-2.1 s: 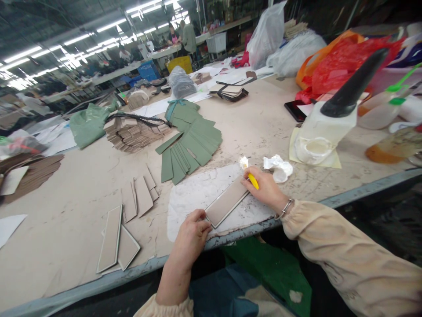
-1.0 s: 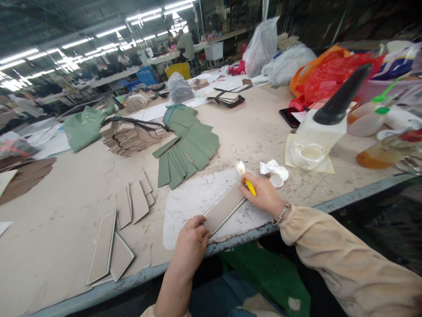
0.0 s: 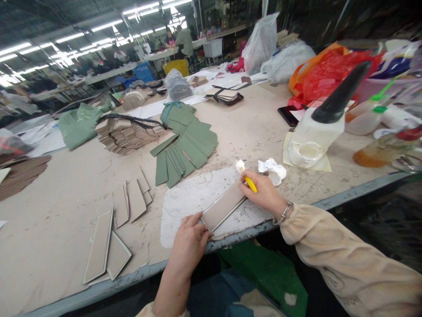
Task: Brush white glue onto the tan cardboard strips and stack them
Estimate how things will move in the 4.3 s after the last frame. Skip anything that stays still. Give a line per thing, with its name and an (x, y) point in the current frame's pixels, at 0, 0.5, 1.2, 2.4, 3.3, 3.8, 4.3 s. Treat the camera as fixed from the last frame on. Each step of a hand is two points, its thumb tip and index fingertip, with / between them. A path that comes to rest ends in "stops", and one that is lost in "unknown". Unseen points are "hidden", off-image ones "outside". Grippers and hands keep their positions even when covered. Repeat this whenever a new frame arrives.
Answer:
left hand: (209, 231)/(208, 234) (208, 230)/(208, 235) (209, 230)/(208, 235) (208, 225)/(211, 217) (209, 225)/(212, 220) (232, 226)/(226, 208) (248, 229)/(237, 204)
right hand: (244, 186)/(242, 183) (244, 186)/(243, 183) (245, 187)/(243, 184) (244, 188)/(243, 184) (240, 187)/(243, 184) (238, 188)/(243, 181) (233, 193)/(237, 185)

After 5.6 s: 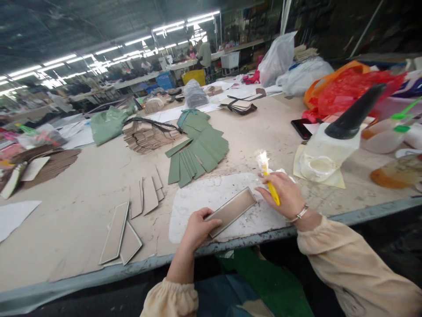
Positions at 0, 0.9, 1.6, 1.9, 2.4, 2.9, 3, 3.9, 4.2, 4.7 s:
yellow-handled glue brush: (270, 183) (246, 191) (223, 206) (222, 210) (246, 201) (250, 208) (264, 196) (249, 200) (248, 199) (270, 179)
tan strip with green border: (230, 211) (230, 216) (214, 216) (215, 216) (232, 218) (232, 218) (231, 218) (233, 219) (232, 218) (228, 215)
crumpled white tissue: (282, 174) (238, 191) (223, 190) (220, 193) (241, 198) (244, 196) (261, 184) (262, 195) stops
left hand: (221, 221)/(215, 220) (234, 236)/(230, 220) (235, 237)/(230, 218) (235, 237)/(231, 219) (234, 237)/(233, 222) (232, 233)/(232, 225) (229, 227)/(230, 228) (230, 224)/(219, 205) (220, 219)/(211, 203) (213, 218)/(207, 223)
right hand: (260, 190)/(263, 185) (247, 195)/(241, 195) (222, 213)/(220, 212) (222, 216)/(222, 217) (246, 206)/(240, 208) (252, 212)/(247, 213) (265, 201)/(258, 199) (252, 204)/(245, 202) (253, 204)/(245, 202) (262, 186)/(262, 182)

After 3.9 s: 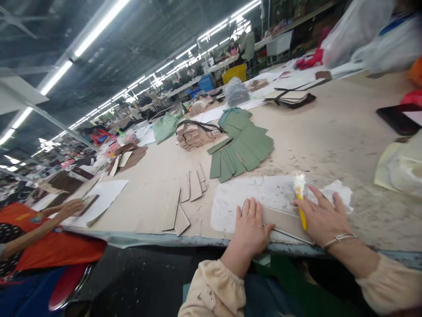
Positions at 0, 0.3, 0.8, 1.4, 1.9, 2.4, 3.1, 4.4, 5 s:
yellow-handled glue brush: (301, 204) (299, 203) (336, 184) (355, 177) (341, 181) (326, 192) (324, 196) (306, 208) (360, 202)
tan strip with green border: (278, 221) (277, 220) (273, 216) (177, 205) (178, 208) stops
green strip with pale underside: (215, 166) (215, 166) (215, 166) (215, 166) (215, 166) (216, 157) (287, 217) stops
left hand: (275, 224)/(262, 203) (263, 218)/(254, 200) (256, 214)/(249, 218) (170, 209)/(173, 214) (212, 181)/(211, 172) (213, 170)/(214, 170) (250, 216)/(251, 222) (256, 224)/(259, 231) (256, 225)/(259, 231)
right hand: (306, 209)/(295, 206) (307, 210)/(294, 206) (323, 190)/(323, 186) (334, 182)/(339, 178) (337, 174)/(328, 175) (323, 185)/(315, 184) (317, 196)/(310, 195) (300, 209)/(302, 212) (346, 201)/(349, 205)

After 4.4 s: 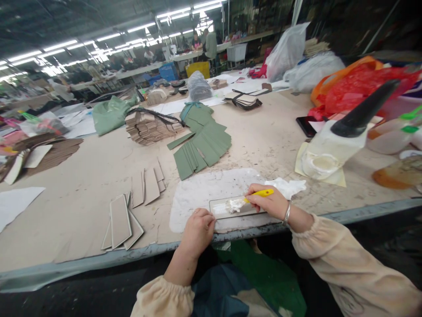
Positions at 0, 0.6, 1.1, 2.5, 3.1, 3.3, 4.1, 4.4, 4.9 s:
yellow-handled glue brush: (252, 197) (285, 187) (234, 194) (244, 191) (275, 183) (264, 188) (279, 181) (250, 194) (252, 192)
green strip with pale underside: (237, 207) (238, 206) (228, 206) (232, 204) stops
right hand: (248, 198)/(250, 201) (277, 188)/(279, 191) (230, 195)/(231, 196) (240, 189)/(242, 192) (266, 182)/(268, 185) (261, 187)/(262, 190) (273, 179)/(275, 183) (245, 192)/(246, 195) (244, 194)/(245, 196)

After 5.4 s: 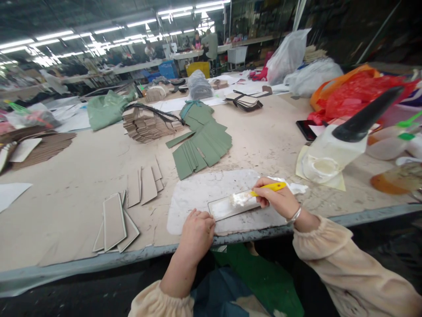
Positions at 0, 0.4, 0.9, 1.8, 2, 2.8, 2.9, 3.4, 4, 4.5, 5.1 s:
yellow-handled glue brush: (260, 191) (241, 199) (242, 201) (266, 195) (279, 185) (279, 173) (278, 174) (279, 173) (279, 171) (272, 178) (265, 181)
left hand: (213, 223)/(216, 229) (213, 224)/(217, 228) (215, 224)/(218, 228) (215, 223)/(218, 229) (215, 223)/(217, 229) (141, 198)/(137, 198) (141, 198)/(137, 197) (144, 193)/(146, 192) (138, 195)/(141, 199) (155, 192)/(141, 191) (130, 198)/(136, 196)
right hand: (252, 191)/(254, 194) (238, 199)/(239, 201) (239, 200)/(240, 202) (260, 195)/(263, 198) (271, 183)/(271, 185) (271, 176)/(269, 167) (270, 176)/(268, 168) (273, 175)/(269, 166) (272, 175)/(269, 169) (264, 184)/(259, 177) (258, 188)/(253, 181)

